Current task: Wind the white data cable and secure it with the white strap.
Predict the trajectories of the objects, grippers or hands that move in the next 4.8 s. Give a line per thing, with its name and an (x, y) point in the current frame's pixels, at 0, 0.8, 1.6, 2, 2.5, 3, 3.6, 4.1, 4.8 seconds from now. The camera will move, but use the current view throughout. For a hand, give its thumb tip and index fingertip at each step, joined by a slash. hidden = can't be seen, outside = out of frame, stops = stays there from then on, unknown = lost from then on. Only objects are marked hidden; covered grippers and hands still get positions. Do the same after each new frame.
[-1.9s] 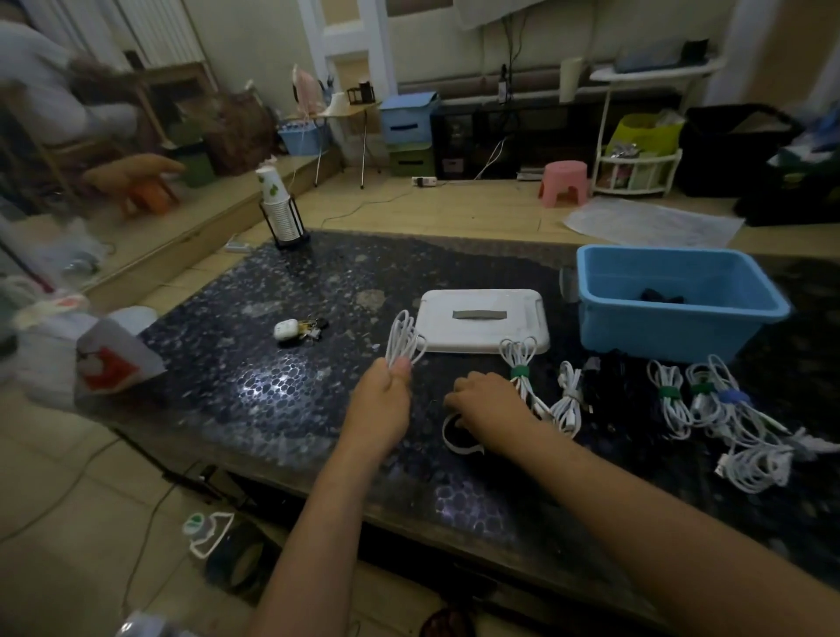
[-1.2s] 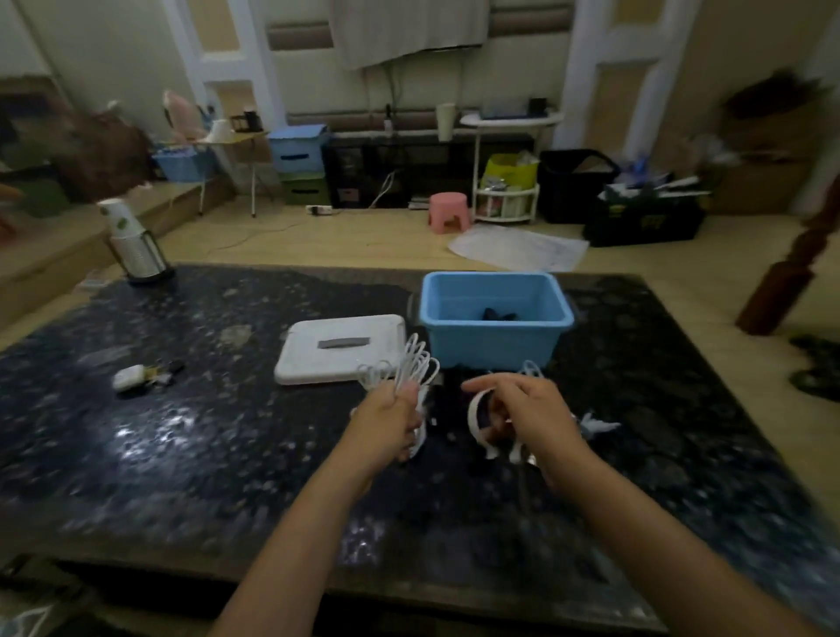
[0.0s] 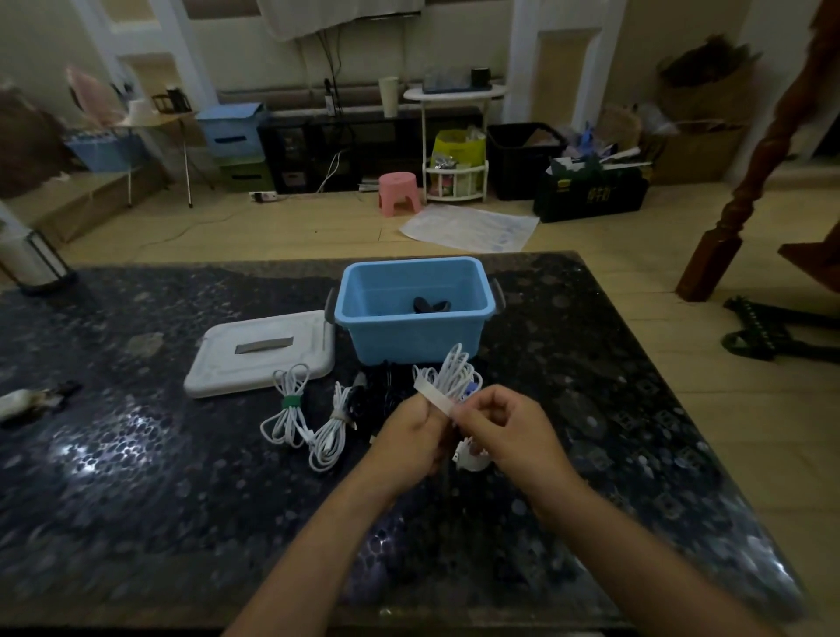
white data cable: (449, 385) (449, 385) (459, 428) (472, 434) (470, 460) (463, 457) (441, 454) (450, 438) (461, 432)
white strap: (436, 397) (433, 409) (457, 378) (450, 388) (461, 383) (452, 404) (438, 424) (434, 414) (472, 424)
left hand: (452, 400)/(459, 426) (437, 380)/(448, 402) (444, 406)/(447, 432) (456, 417)/(446, 431) (471, 436)/(467, 448) (471, 433)/(455, 425) (450, 439)/(461, 431) (439, 409)/(438, 435) (450, 428)/(443, 451)
right hand: (450, 407)/(457, 416) (440, 411)/(447, 422) (457, 407)/(453, 421) (464, 398)/(454, 417) (460, 421)/(463, 369) (456, 411)/(454, 409) (438, 435)/(435, 401) (437, 452)/(439, 431) (444, 460)/(458, 432)

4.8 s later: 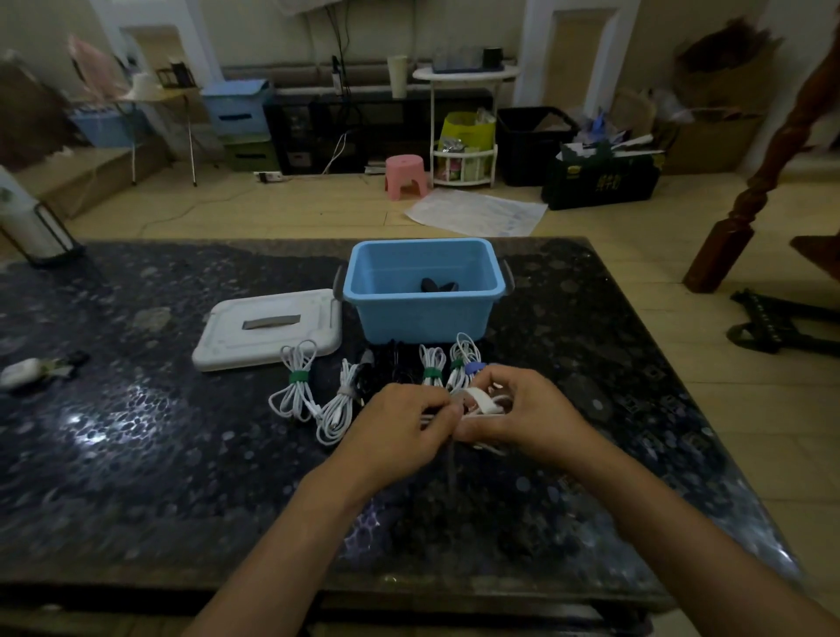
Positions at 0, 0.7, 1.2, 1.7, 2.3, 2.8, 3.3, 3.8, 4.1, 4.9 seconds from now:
white data cable: (470, 407) (455, 418) (453, 417) (464, 405) (457, 395) (457, 405) (467, 399) (459, 405) (453, 397) (461, 422)
white strap: (480, 399) (443, 411) (444, 410) (449, 404) (444, 395) (445, 406) (447, 381) (457, 401) (442, 399) (455, 421)
left hand: (459, 403)/(451, 426) (442, 388)/(431, 405) (441, 387)/(434, 407) (446, 389)/(438, 408) (439, 380)/(443, 404) (445, 384)/(443, 399) (455, 393)/(441, 403) (456, 408)/(467, 387) (436, 379)/(445, 408) (464, 428)/(458, 417)
right hand: (452, 434)/(467, 407) (451, 424)/(447, 401) (451, 425)/(443, 398) (449, 420)/(450, 400) (453, 418)/(460, 361) (448, 416)/(453, 392) (450, 413)/(455, 400) (456, 408)/(453, 412) (448, 415)/(454, 368) (459, 421)/(462, 422)

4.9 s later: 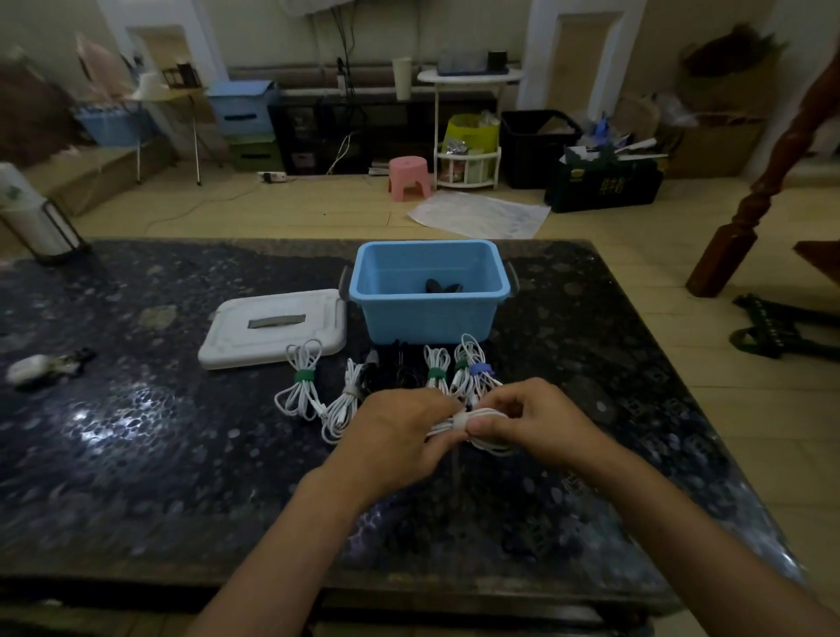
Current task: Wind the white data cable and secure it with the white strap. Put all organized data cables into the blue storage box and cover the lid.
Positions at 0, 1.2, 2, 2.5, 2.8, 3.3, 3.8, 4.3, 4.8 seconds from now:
white data cable: (466, 422) (430, 278) (440, 285) (434, 289) (434, 289) (434, 289) (434, 289) (434, 289) hidden
white strap: (461, 420) (428, 276) hidden hidden hidden hidden hidden hidden hidden
white cable with green strap: (303, 378) (304, 373) (357, 235) (425, 255) hidden hidden hidden hidden hidden
white cable with white tie: (344, 401) (344, 401) (344, 401) (344, 401) (344, 401) (352, 392) (319, 349) (411, 236) (416, 269)
coiled white cable: (493, 445) (493, 445) (493, 445) (493, 445) (492, 431) (513, 428) (470, 269) (458, 281) (456, 283)
left hand: (470, 428)/(464, 417) (315, 380)/(290, 361) (366, 249)/(355, 219) (415, 248)/(407, 221) (395, 276)/(396, 260) (370, 419)/(350, 369) (310, 358)/(331, 342) (395, 245)/(415, 234) (401, 279)/(402, 275)
right hand: (464, 421)/(467, 422) (419, 261)/(419, 281) (457, 260)/(458, 259) (494, 360)/(500, 343) (503, 432)/(510, 389) (527, 444)/(543, 428) (470, 257)/(474, 268) (466, 260)/(471, 246) (476, 349)/(489, 350)

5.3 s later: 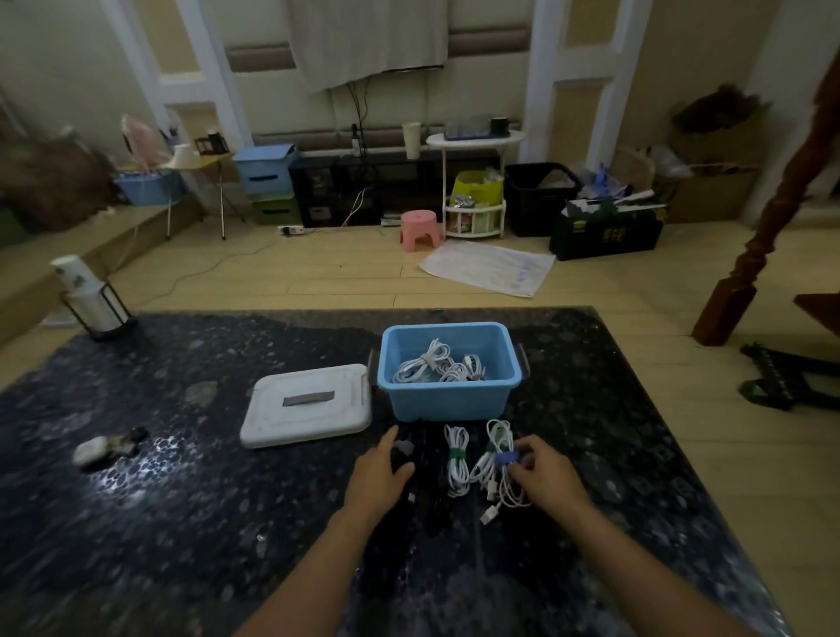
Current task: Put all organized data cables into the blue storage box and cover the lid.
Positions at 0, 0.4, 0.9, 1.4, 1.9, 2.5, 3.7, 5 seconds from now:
white cable with blue strap: (507, 461) (499, 423) (472, 318) (472, 365) (472, 365) (472, 365) hidden hidden
black cable with grey strap: (404, 450) (402, 455) (421, 331) (447, 364) (440, 371) (440, 371) (440, 371) hidden
white cable with green strap: (490, 457) (490, 457) (490, 457) (490, 457) (495, 458) (492, 439) (469, 349) hidden
black cable bundle: (421, 468) (421, 468) (421, 468) (421, 468) (421, 468) (422, 471) (412, 384) (429, 362)
white cable with green strap: (457, 458) (457, 458) (457, 458) (457, 458) (457, 458) (457, 458) (457, 458) (463, 350)
black cable bundle: (438, 498) (438, 498) (438, 498) (438, 498) (438, 498) (438, 498) (438, 498) (442, 470)
left hand: (411, 468)/(395, 427) (398, 471)/(402, 427) (415, 339)/(426, 320) (439, 371)/(442, 372) (428, 460)/(426, 432) (427, 493)/(430, 452) (390, 381)/(406, 382) (442, 472)/(459, 457)
right hand: (512, 466)/(513, 455) (491, 424)/(502, 413) (473, 319)/(477, 309) (486, 358)/(485, 344) (492, 451)/(494, 433) (477, 445)/(484, 435) (477, 364)/(468, 354) (470, 355)/(472, 343)

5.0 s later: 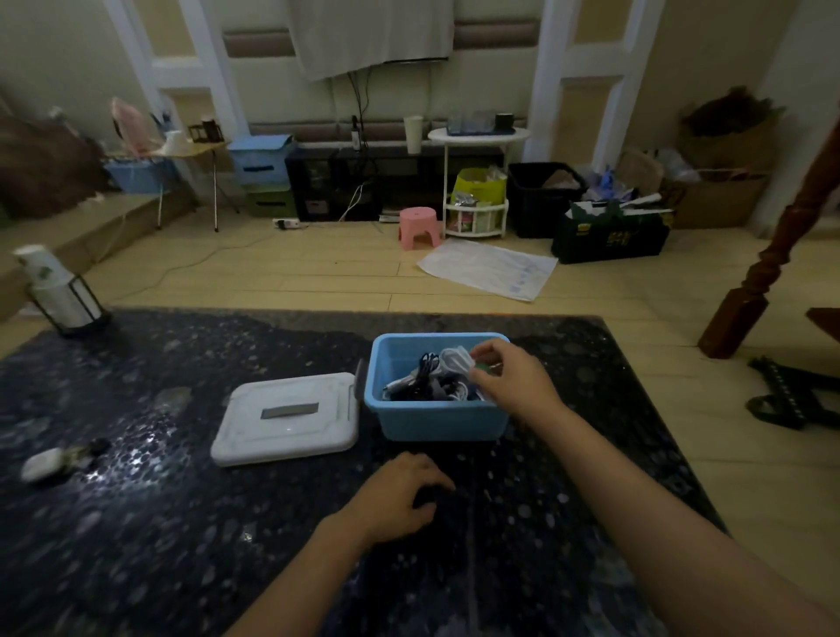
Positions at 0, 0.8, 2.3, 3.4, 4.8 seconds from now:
black cable bundle: (433, 499) (417, 349) (413, 377) (413, 377) hidden
white lid with grey handle: (289, 415) (289, 415) (293, 412) (374, 474) (469, 518)
blue storage box: (440, 386) (440, 386) (448, 382) (465, 553) (464, 573)
left hand: (433, 505)/(452, 487) (417, 358)/(410, 331) (296, 413)/(299, 405) (366, 446)/(376, 435) (507, 544)/(494, 471)
right hand: (468, 373)/(471, 359) (489, 376)/(490, 354) (421, 406)/(421, 372) outside/(445, 574) (537, 526)/(566, 471)

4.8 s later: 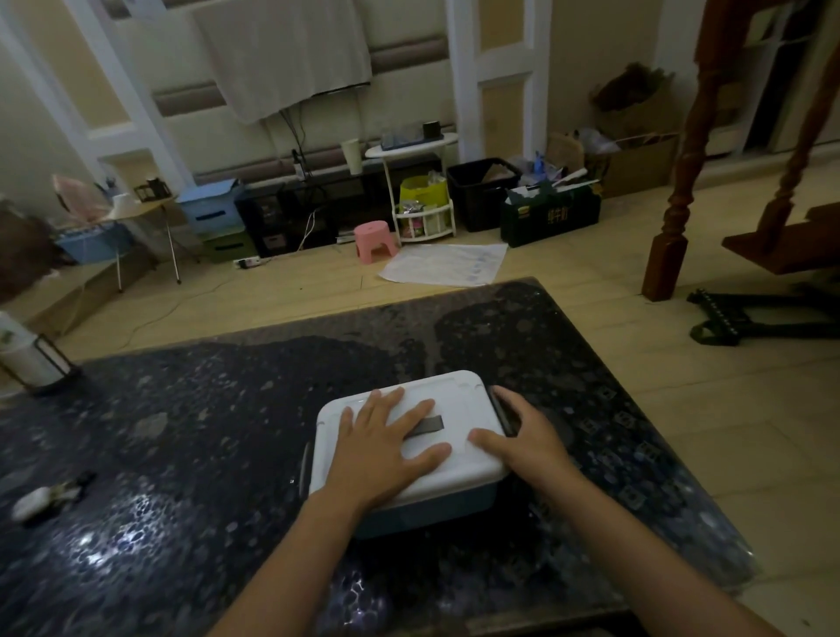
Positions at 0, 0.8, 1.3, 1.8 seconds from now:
blue storage box: (415, 483) (415, 490) (410, 505) (400, 506)
left hand: (440, 446)/(430, 399) (447, 451)/(430, 400) (404, 417)/(402, 393) (333, 458)/(326, 473)
right hand: (470, 433)/(493, 388) (467, 420)/(480, 382) (435, 420)/(433, 373) (356, 452)/(363, 411)

